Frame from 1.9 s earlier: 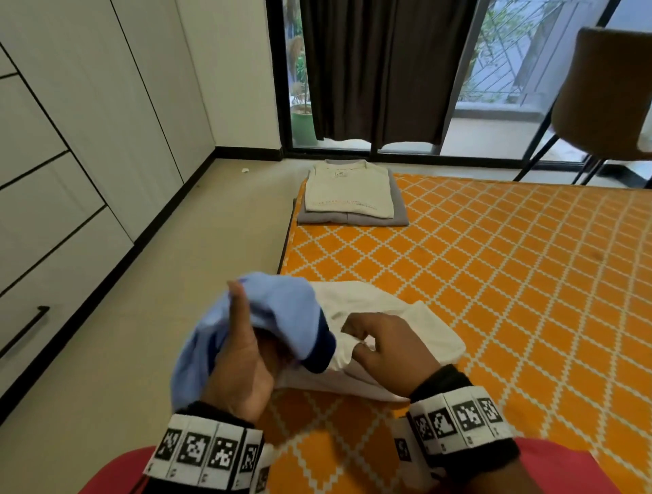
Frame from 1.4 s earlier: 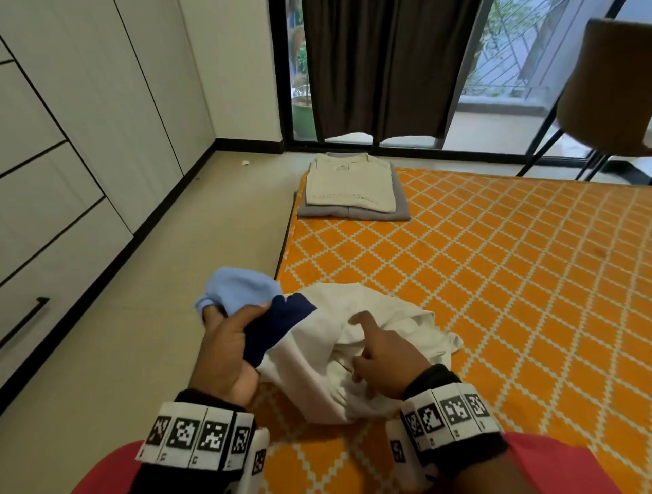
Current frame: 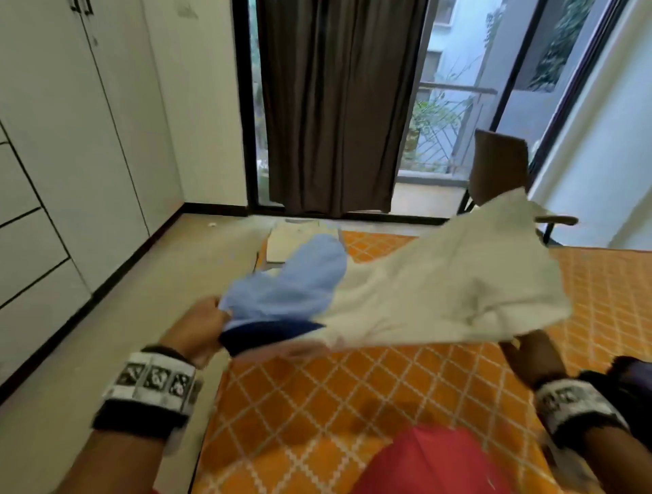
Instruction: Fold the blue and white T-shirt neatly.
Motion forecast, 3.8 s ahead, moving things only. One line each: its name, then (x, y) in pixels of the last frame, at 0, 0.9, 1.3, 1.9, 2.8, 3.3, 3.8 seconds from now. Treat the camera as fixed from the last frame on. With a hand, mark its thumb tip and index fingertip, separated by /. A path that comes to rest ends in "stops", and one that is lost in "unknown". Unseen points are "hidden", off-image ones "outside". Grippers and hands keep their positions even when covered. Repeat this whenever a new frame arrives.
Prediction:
blue and white long-sleeved T-shirt: (402, 290) (366, 334) (365, 345) (388, 359) (379, 374) (361, 365) (374, 197)
left hand: (245, 313)/(242, 316) (317, 367)/(321, 378) (320, 400)/(319, 382) (237, 336)/(243, 343) (214, 328)/(217, 337) (248, 337)/(236, 349) (254, 136)/(231, 102)
right hand: (496, 339)/(503, 341) (447, 388)/(444, 363) (442, 374)/(442, 372) (578, 395)/(573, 379) (574, 447)/(576, 448) (515, 435)/(506, 433) (569, 168)/(565, 161)

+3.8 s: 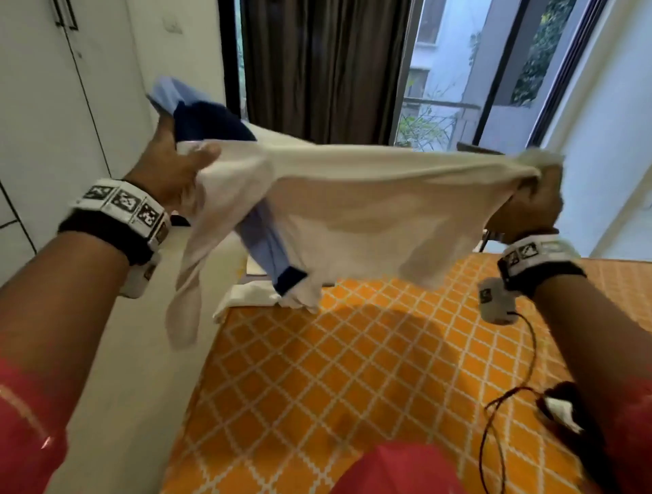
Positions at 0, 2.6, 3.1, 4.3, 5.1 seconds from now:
blue and white long-sleeved T-shirt: (341, 209) (354, 199) (362, 350) (351, 350) (349, 340)
left hand: (217, 149)/(196, 116) (177, 128)/(181, 119) (197, 417)/(227, 393) (215, 349)/(223, 361) (229, 365)/(217, 374)

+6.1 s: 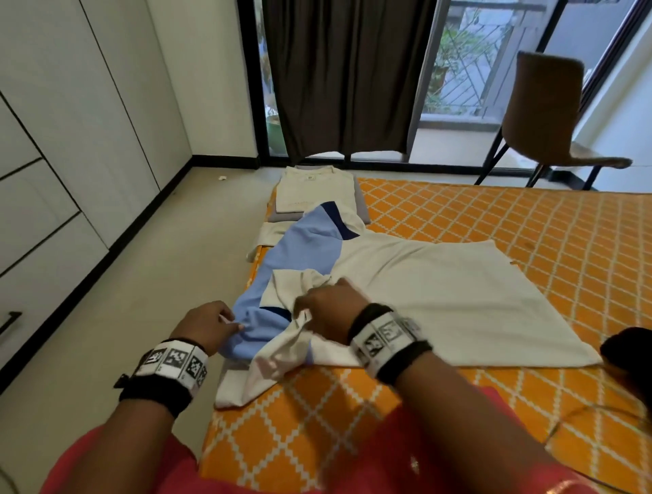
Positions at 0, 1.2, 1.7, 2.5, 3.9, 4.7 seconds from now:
blue and white long-sleeved T-shirt: (397, 295) (364, 293) (364, 291) (381, 297) (374, 300) (380, 306)
left hand: (244, 324)/(232, 320) (241, 326)/(244, 328) (232, 325)/(244, 326) (226, 334)/(240, 326) (245, 338)/(245, 333) (238, 348)/(241, 336)
right hand: (301, 323)/(291, 314) (449, 261)/(473, 243) (502, 266)/(517, 269) (571, 306)/(564, 288) (414, 367)/(408, 320) (569, 385)/(549, 332)

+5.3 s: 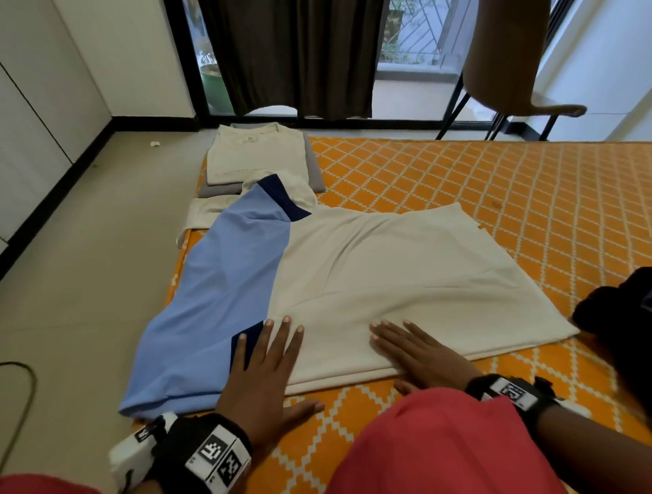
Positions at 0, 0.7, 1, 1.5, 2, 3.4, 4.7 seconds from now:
left hand: (322, 403)/(295, 343) (320, 402)/(299, 341) (324, 406)/(303, 343) (323, 406)/(306, 342) (299, 391)/(307, 336) (219, 434)/(273, 344) (219, 420)/(281, 344)
right hand: (390, 376)/(376, 332) (503, 333)/(503, 296) (501, 295)/(483, 279) (510, 268)/(506, 272) (459, 362)/(447, 320) (491, 358)/(461, 309) (567, 309)/(575, 296)

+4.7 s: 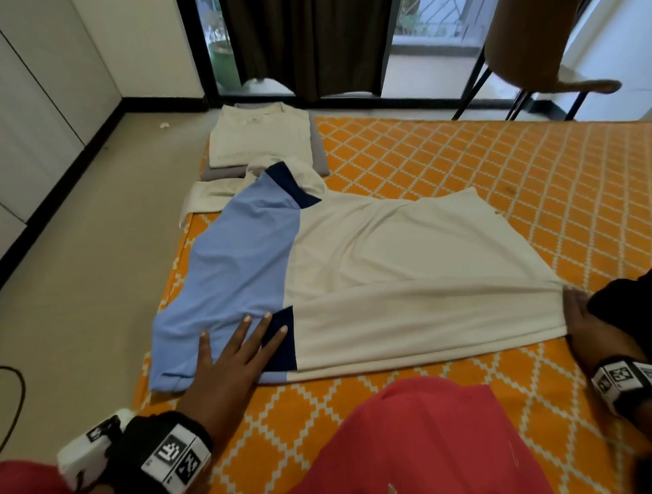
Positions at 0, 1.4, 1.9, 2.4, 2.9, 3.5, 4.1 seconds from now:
blue and white long-sleeved T-shirt: (346, 285) (343, 308) (348, 296) (340, 309) (363, 311) (350, 316) (338, 323)
left hand: (218, 400)/(279, 329) (177, 304)/(182, 287) (212, 288)/(213, 273) (204, 275)/(205, 263) (208, 280)/(208, 268) (192, 258)/(197, 244) (219, 287)/(235, 277)
right hand: (577, 302)/(588, 289) (291, 219)/(276, 210) (262, 189)/(255, 174) (259, 209)/(271, 209) (257, 253)/(268, 239) (224, 277)/(233, 300) (273, 237)/(263, 233)

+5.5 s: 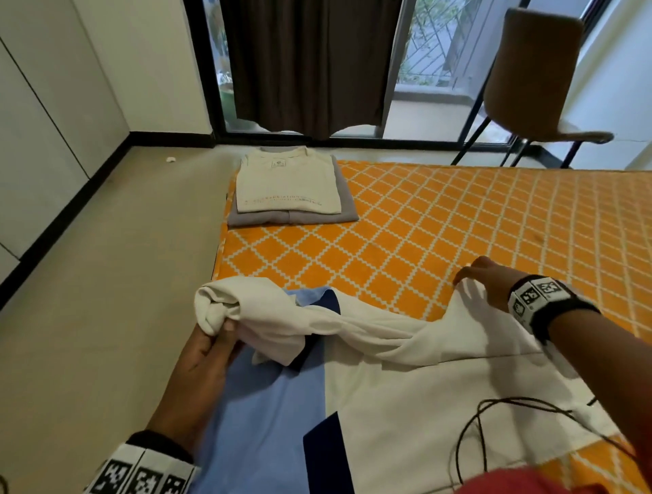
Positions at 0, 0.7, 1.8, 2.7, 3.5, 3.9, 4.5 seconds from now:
blue and white long-sleeved T-shirt: (387, 387) (388, 360) (399, 385) (395, 380) (394, 375) (393, 375) (393, 366)
left hand: (235, 318)/(240, 291) (202, 272)/(209, 250) (262, 312)/(266, 308) (243, 320)/(251, 295) (243, 320)/(247, 294) (243, 324)/(247, 295) (232, 315)/(238, 289)
right hand: (493, 294)/(455, 282) (540, 241)/(539, 250) (543, 254)/(553, 261) (552, 270)/(554, 276) (530, 262)/(539, 273) (531, 274)/(526, 268) (538, 247)/(539, 252)

